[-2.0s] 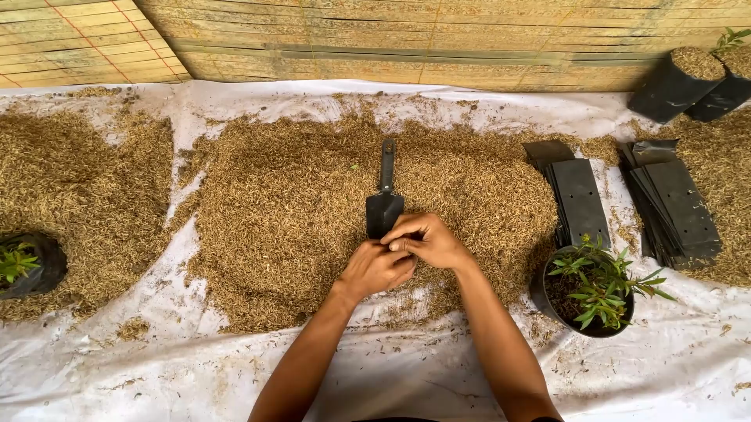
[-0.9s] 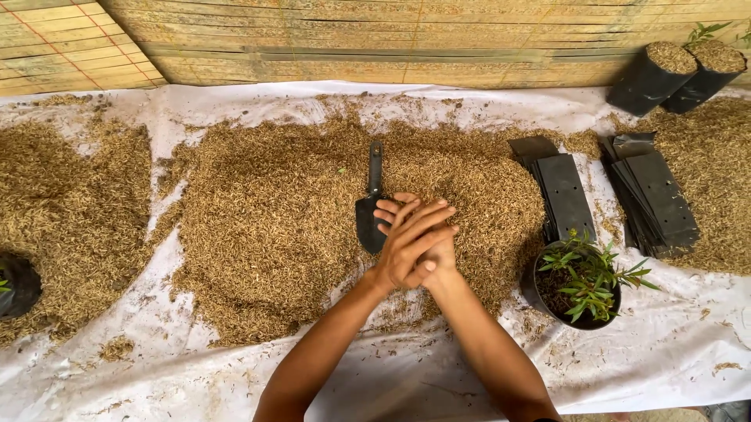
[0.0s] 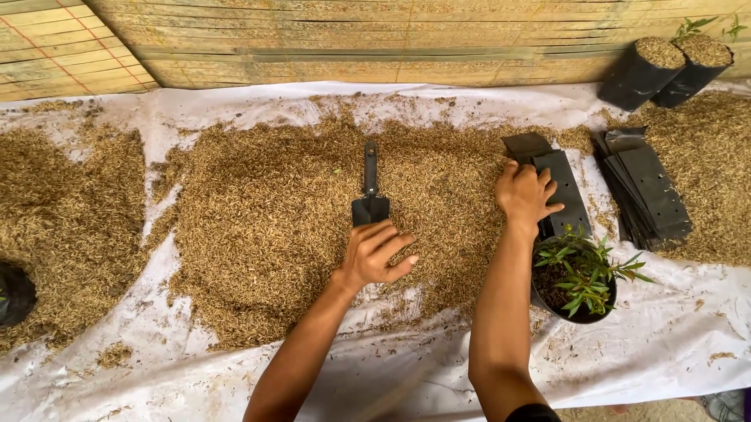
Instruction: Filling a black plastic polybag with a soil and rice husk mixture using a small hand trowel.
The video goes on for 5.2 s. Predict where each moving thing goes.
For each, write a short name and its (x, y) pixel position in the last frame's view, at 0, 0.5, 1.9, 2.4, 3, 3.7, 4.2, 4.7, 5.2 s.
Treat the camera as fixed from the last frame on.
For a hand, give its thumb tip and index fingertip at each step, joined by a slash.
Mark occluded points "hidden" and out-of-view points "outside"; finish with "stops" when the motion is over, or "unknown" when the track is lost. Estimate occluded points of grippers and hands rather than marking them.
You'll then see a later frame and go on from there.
small black hand trowel: (371, 195) (371, 195) (371, 195) (371, 195) (367, 212) (452, 235) (410, 217) (389, 211) (417, 205)
black plastic polybag: (566, 195) (556, 184) (387, 232) (359, 233) (328, 226) (337, 223) (333, 221) (336, 222) (362, 235)
left hand: (414, 259)/(412, 244) (414, 249)/(416, 249) (402, 239)/(367, 183) (389, 236)/(360, 191) (340, 218)/(326, 187) (345, 213)/(335, 192) (342, 211)/(332, 190) (342, 212)/(332, 190) (374, 227)/(360, 203)
right hand: (513, 163)/(520, 169) (547, 179)/(557, 171) (403, 216)/(411, 217) (393, 220)/(385, 218) (382, 193)/(382, 161) (475, 249)/(479, 245) (433, 229)/(434, 230) (405, 220)/(405, 210) (431, 205)/(437, 205)

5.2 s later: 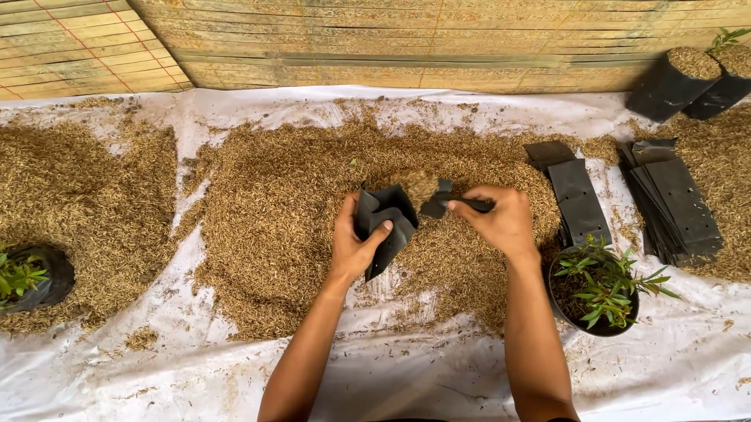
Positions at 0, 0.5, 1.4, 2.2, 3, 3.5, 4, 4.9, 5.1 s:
small black hand trowel: (444, 199) (485, 207) (435, 213) (432, 177) (471, 183) (482, 210) (483, 217) (426, 213) (425, 224)
black plastic polybag: (387, 227) (404, 230) (413, 249) (412, 244) (414, 242) (412, 248) (411, 250) (409, 254) (407, 257)
left hand: (395, 224)/(382, 200) (411, 227)/(392, 205) (417, 242)/(407, 224) (410, 240)/(405, 218) (416, 240)/(404, 219) (418, 239)/(402, 218) (422, 243)/(409, 220) (399, 215)/(411, 220) (400, 216)/(406, 216)
right hand: (453, 205)/(458, 205) (497, 211)/(508, 210) (438, 223)/(439, 216) (439, 187)/(445, 183) (482, 185)/(490, 185) (491, 212)/(497, 204) (492, 219)/(496, 211) (428, 230)/(415, 214) (423, 239)/(409, 226)

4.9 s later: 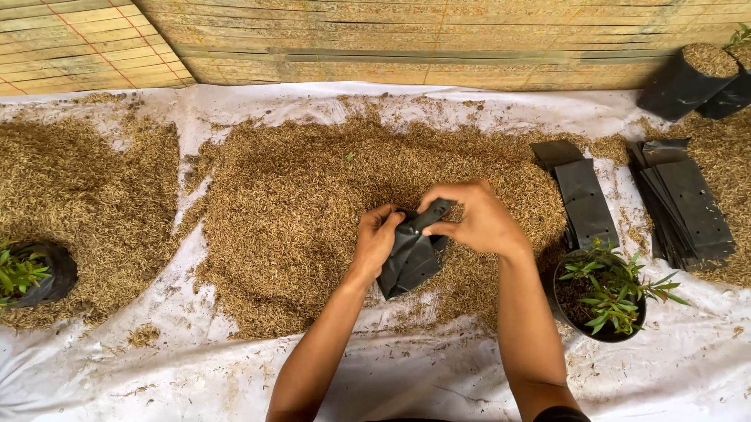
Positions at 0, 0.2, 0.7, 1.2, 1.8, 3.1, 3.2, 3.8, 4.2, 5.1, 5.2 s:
small black hand trowel: (425, 218) (424, 228) (415, 261) (470, 209) (452, 187) (486, 224) (476, 230) (415, 217) (437, 235) (428, 252) (424, 249)
left hand: (400, 217)/(412, 222) (400, 217)/(407, 217) (400, 217)/(408, 216) (393, 227)/(400, 232) (402, 228)/(410, 225) (408, 224)/(419, 220) (406, 223)/(417, 220) (401, 221)/(418, 217) (394, 219)/(412, 215) (393, 239)/(404, 229) (392, 240)/(405, 229)
right hand: (428, 234)/(415, 217) (423, 242)/(409, 229) (415, 274)/(398, 271) (497, 209)/(511, 194) (472, 200)/(467, 188) (500, 226)/(503, 221) (489, 231)/(492, 225) (401, 221)/(414, 198) (424, 245)/(428, 239) (443, 269)/(420, 264) (442, 265)/(417, 260)

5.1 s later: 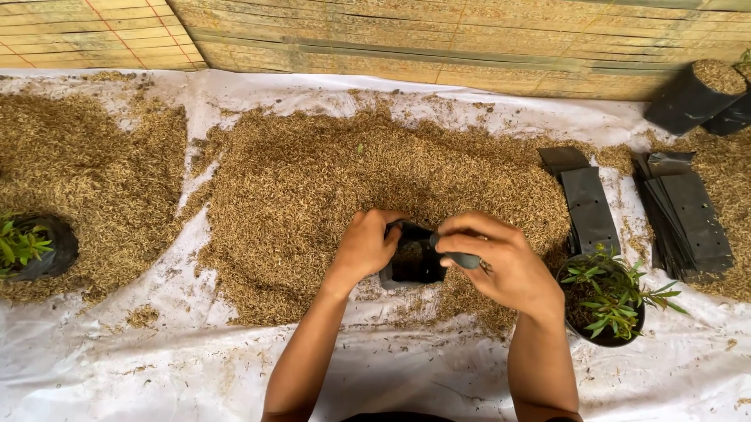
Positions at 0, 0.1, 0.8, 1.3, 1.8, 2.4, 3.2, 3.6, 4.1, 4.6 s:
small black hand trowel: (439, 245) (435, 242) (413, 249) (413, 259) (404, 248) (412, 254) (415, 245) (426, 243) (406, 256) (423, 253)
black plastic polybag: (411, 257) (411, 255) (398, 257) (395, 256) (394, 260) (395, 257) (397, 256) (404, 255) (398, 264) (399, 262)
left hand: (401, 232)/(412, 223) (400, 233)/(413, 223) (388, 229)/(399, 226) (380, 228)/(389, 225) (390, 240)/(397, 232) (377, 231)/(385, 224) (386, 230)/(392, 225) (396, 260)/(385, 254) (394, 290)/(396, 287) (394, 250)/(396, 232)
right hand: (452, 263)/(431, 256) (451, 259)/(428, 252) (429, 263)/(404, 261) (431, 268)/(406, 269) (423, 258)/(398, 260) (431, 265)/(407, 266) (436, 257)/(405, 251) (448, 252)/(430, 239) (414, 268)/(381, 247) (444, 260)/(418, 259)

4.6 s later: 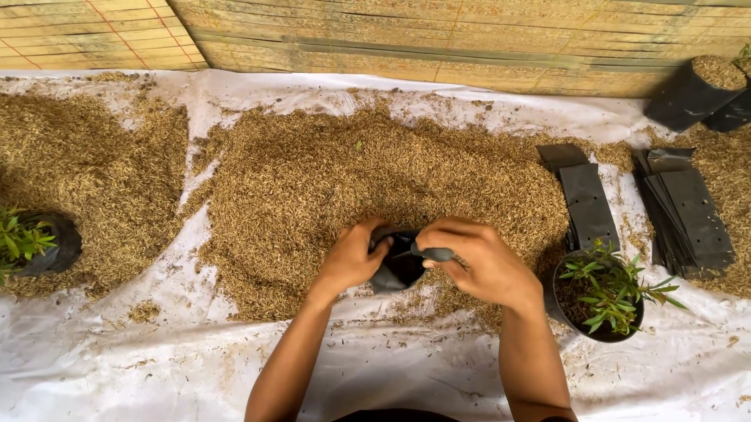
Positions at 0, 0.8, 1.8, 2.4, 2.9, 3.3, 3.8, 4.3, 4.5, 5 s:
small black hand trowel: (419, 249) (410, 250) (469, 197) (445, 192) (424, 190) (422, 189) (423, 193) (469, 224) (457, 240) (449, 240)
left hand: (391, 247)/(394, 229) (382, 246)/(377, 231) (365, 201)/(365, 217) (363, 218)/(363, 196) (361, 215)/(362, 195) (362, 210)/(362, 189) (371, 198)/(372, 179) (384, 201)/(387, 204) (393, 210)/(396, 209) (391, 223)/(398, 213)
right hand: (440, 256)/(413, 254) (427, 258)/(398, 256) (492, 205)/(506, 192) (459, 203)/(455, 195) (438, 198)/(432, 191) (433, 200)/(427, 191) (439, 201)/(435, 193) (489, 229)/(487, 221) (477, 243)/(474, 240) (470, 247)/(469, 242)

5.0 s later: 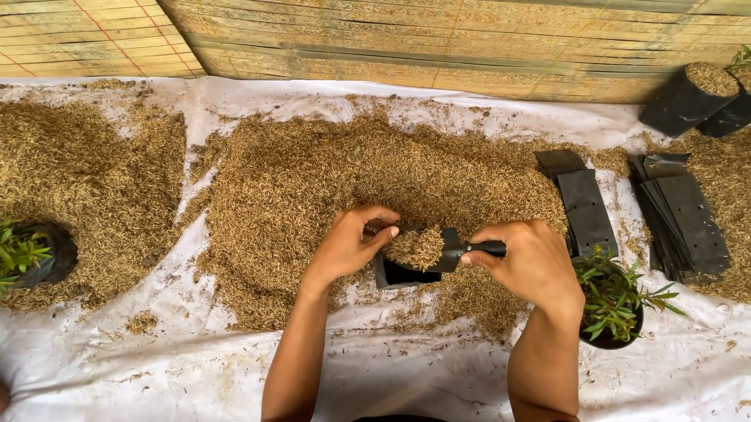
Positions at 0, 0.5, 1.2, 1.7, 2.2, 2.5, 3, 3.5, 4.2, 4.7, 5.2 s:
small black hand trowel: (452, 250) (438, 245) (421, 266) (402, 257) (421, 257) (416, 264) (426, 260) (416, 260) (423, 259) stops
left hand: (393, 233)/(400, 222) (393, 238)/(399, 223) (392, 226)/(404, 226) (399, 240)/(406, 234) (386, 247)/(396, 234) (383, 250)/(399, 232) (382, 246)/(395, 239) (391, 246)/(402, 238) (383, 240)/(392, 234) (374, 255)/(370, 246) (380, 261)/(375, 249)
right hand: (472, 257)/(471, 252) (457, 251)/(455, 245) (433, 274)/(420, 271) (425, 269)/(407, 278) (449, 272)/(418, 276) (444, 277)/(414, 285) (455, 277)/(423, 282) (443, 275)/(415, 281) (431, 265)/(412, 267) (439, 275)/(422, 269) (446, 272)/(422, 270)

